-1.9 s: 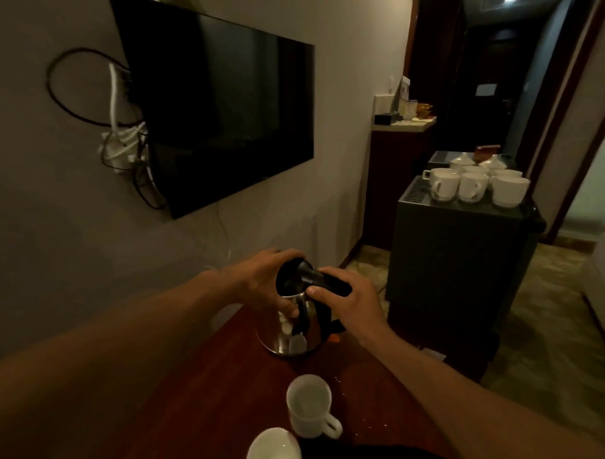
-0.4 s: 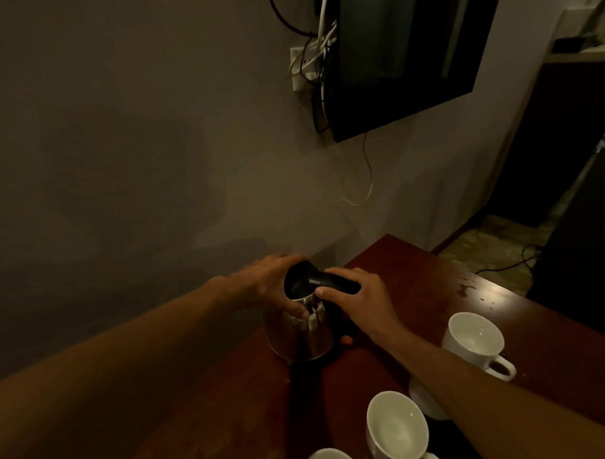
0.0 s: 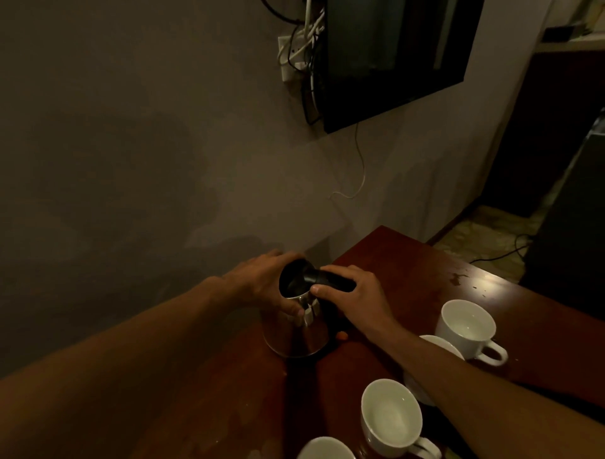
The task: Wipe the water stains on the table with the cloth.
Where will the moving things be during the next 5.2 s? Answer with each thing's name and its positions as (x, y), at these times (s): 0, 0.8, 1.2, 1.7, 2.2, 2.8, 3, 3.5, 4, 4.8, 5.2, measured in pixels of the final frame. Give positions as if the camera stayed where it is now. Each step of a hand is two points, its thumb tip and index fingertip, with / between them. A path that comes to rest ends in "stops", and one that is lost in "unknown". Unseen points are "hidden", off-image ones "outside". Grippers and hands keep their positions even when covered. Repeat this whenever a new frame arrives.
dark cloth: (458, 437) (458, 437) (458, 437) (458, 437) (458, 437) (458, 437) (458, 437) (486, 413) (477, 402) (497, 375) (495, 347)
left hand: (305, 310)/(304, 254) (318, 300)/(312, 246) (342, 300)/(335, 252) (403, 308)/(386, 259) (525, 350)/(491, 290) (579, 427)/(562, 367) (568, 438)/(564, 382) (572, 455)/(565, 402) (560, 445)/(551, 396) (573, 397)/(565, 356) (565, 354)/(553, 320)
right hand: (315, 288)/(320, 268) (321, 287)/(330, 262) (371, 291)/(376, 269) (448, 307)/(452, 283) (582, 375)/(584, 338) outside outside (591, 454)/(596, 418) (582, 445)/(601, 412) (586, 395)/outside (583, 361)/(602, 337)

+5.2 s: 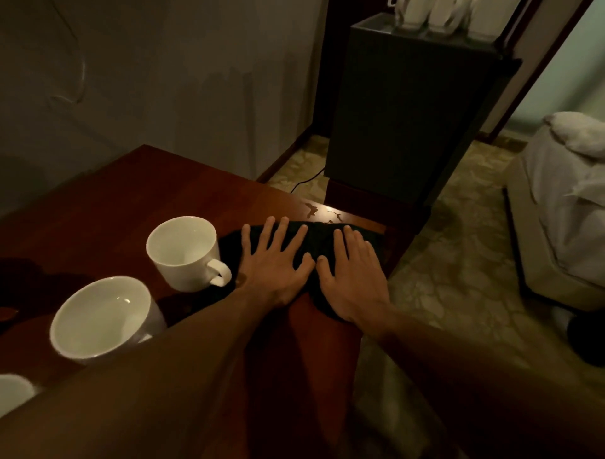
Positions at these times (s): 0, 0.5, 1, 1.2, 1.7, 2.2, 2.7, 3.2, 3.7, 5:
dark cloth: (302, 260) (300, 233) (290, 227) (289, 226) (290, 223) (300, 244) (297, 262) (276, 255) (250, 242) (131, 220)
left hand: (309, 252)/(304, 220) (306, 212)/(301, 187) (303, 195)/(301, 176) (305, 191)/(301, 173) (303, 187)/(299, 167) (291, 207)/(286, 183) (287, 231)/(278, 211) (271, 219)/(256, 199) (249, 207)/(229, 186) (139, 163)/(117, 147)
right hand: (322, 255)/(341, 227) (318, 216)/(333, 196) (313, 200)/(325, 182) (313, 197)/(319, 184) (312, 193)/(316, 183) (305, 214)/(311, 194) (301, 226)/(300, 205) (286, 220)/(281, 199) (267, 207)/(257, 187) (156, 159)/(146, 148)

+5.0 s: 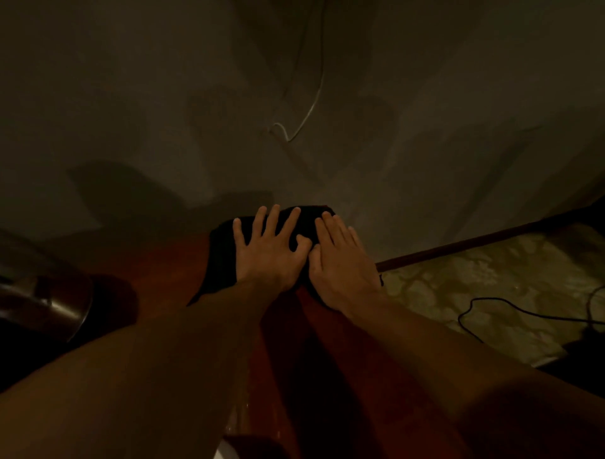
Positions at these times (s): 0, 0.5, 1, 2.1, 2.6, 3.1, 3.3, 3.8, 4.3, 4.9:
dark cloth: (284, 248) (289, 258) (322, 321) (386, 437) outside outside outside outside outside outside
left hand: (301, 235)/(294, 203) (310, 246)/(302, 214) (361, 330)/(355, 282) outside outside outside outside unknown
right hand: (316, 244)/(321, 216) (326, 265)/(327, 233) (382, 367)/(383, 317) outside outside outside outside unknown

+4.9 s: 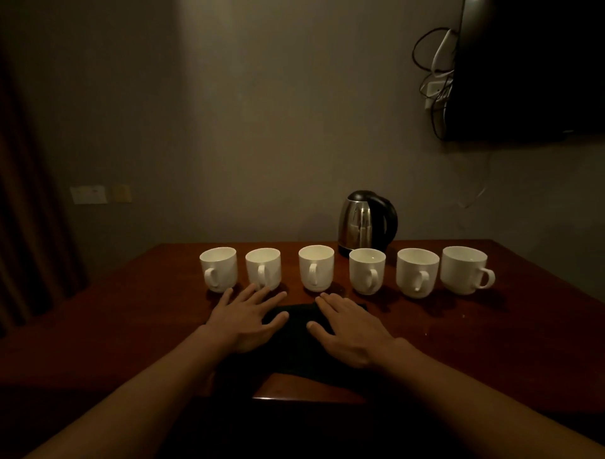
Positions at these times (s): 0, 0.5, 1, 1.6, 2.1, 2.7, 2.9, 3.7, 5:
steel electric kettle with black handle: (367, 223) (367, 223) (367, 223) (367, 223) (367, 223) (367, 223) (366, 226) (425, 230) (520, 245)
left hand: (287, 313)/(285, 288) (299, 270)/(295, 248) (310, 235)/(305, 220) (345, 202)/(342, 189) (356, 202)/(350, 191) (366, 211)/(354, 186) (370, 213)/(356, 186) (433, 207)/(416, 186) (533, 219)/(507, 195)
right hand: (307, 321)/(315, 292) (324, 274)/(329, 248) (338, 230)/(343, 208) (371, 206)/(376, 195) (373, 199)/(376, 192) (371, 207)/(372, 191) (373, 207)/(374, 195) (439, 208)/(436, 195) (542, 219)/(542, 200)

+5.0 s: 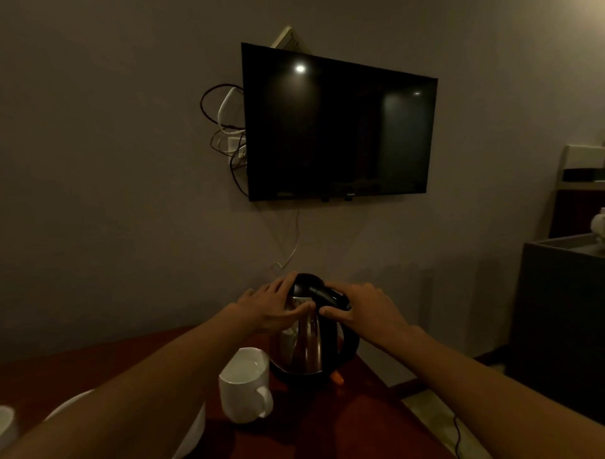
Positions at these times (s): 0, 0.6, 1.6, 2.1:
steel electric kettle with black handle: (310, 329) (321, 354) (328, 399) (327, 400)
left hand: (312, 303)/(294, 269) (322, 312)/(301, 280) (322, 344)/(302, 296) (312, 350)/(297, 298)
right hand: (319, 305)/(320, 279) (320, 325)/(330, 290) (322, 355)/(340, 309) (322, 358)/(341, 310)

